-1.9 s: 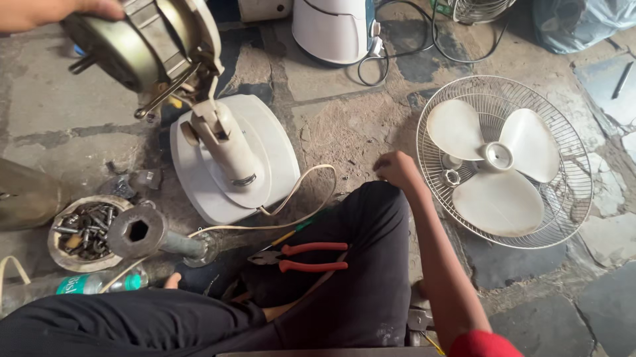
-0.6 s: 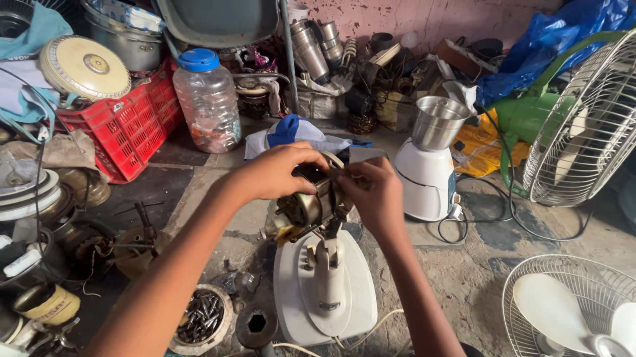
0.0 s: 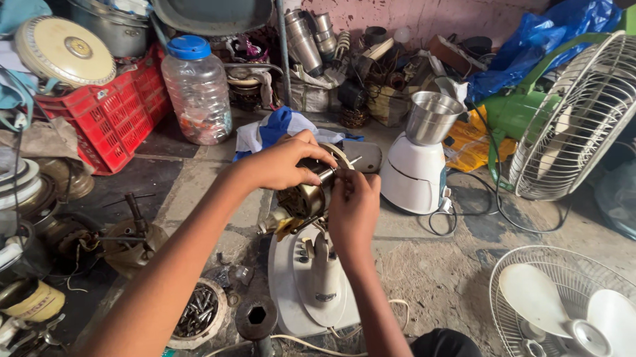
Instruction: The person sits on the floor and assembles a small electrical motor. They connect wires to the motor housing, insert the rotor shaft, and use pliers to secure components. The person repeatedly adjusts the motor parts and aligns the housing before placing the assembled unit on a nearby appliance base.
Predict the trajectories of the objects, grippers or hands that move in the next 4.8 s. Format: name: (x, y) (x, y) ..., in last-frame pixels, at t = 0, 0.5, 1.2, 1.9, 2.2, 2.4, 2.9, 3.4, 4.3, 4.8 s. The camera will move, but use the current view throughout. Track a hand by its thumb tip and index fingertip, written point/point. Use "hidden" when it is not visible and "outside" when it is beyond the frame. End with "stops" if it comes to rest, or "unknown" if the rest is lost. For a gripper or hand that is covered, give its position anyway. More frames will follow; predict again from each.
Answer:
metal table fan motor with cream mounting plate: (310, 190) (310, 189) (309, 172) (313, 182) (311, 186) stops
left hand: (319, 185)/(334, 166) (315, 184)/(327, 165) (305, 156)/(314, 146) (307, 174)/(323, 163) (310, 177)/(325, 160) (312, 179)/(317, 145) (313, 178)/(317, 145) (315, 176)/(316, 146) (315, 176)/(314, 150) (315, 178)/(312, 151)
right hand: (339, 179)/(341, 174) (342, 195)/(340, 181) (428, 311)/(424, 305) (410, 227)/(408, 221) (350, 175)/(349, 163) (336, 175)/(333, 161) (338, 172)/(333, 156) stops

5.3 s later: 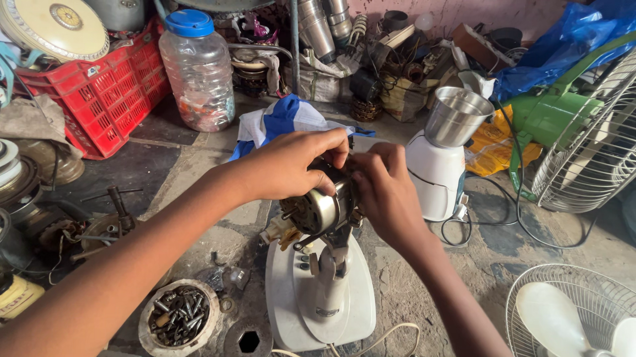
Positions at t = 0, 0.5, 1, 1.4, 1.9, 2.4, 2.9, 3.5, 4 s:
left hand: (332, 192)/(331, 161) (336, 194)/(326, 146) (329, 193)/(323, 154) (331, 195)/(323, 159) (334, 195)/(326, 157) (333, 194)/(325, 155) stops
right hand: (356, 175)/(359, 153) (331, 105)/(333, 54) (365, 225)/(360, 187) (353, 195)/(358, 144) (360, 204)/(360, 157) (354, 186)/(353, 174) (361, 181)/(355, 167) stops

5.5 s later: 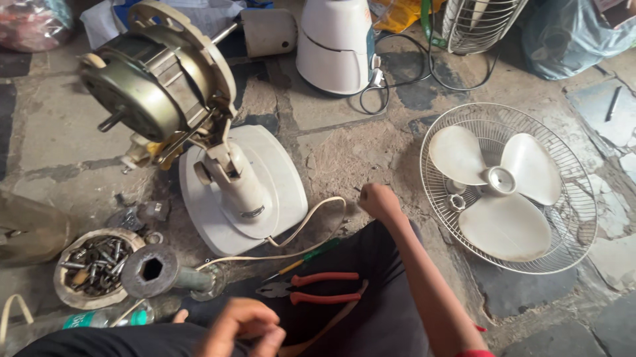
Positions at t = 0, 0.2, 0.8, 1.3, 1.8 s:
metal table fan motor with cream mounting plate: (157, 84) (157, 84) (157, 84) (157, 84) (222, 103)
left hand: (280, 328)/(267, 322) (310, 338)/(298, 328) (302, 309)/(295, 306) (199, 179)/(176, 142) (226, 72)/(196, 47)
right hand: (363, 200)/(364, 200) (375, 180)/(376, 175) (365, 175)/(369, 173) (401, 211)/(393, 222) (333, 244)/(331, 253)

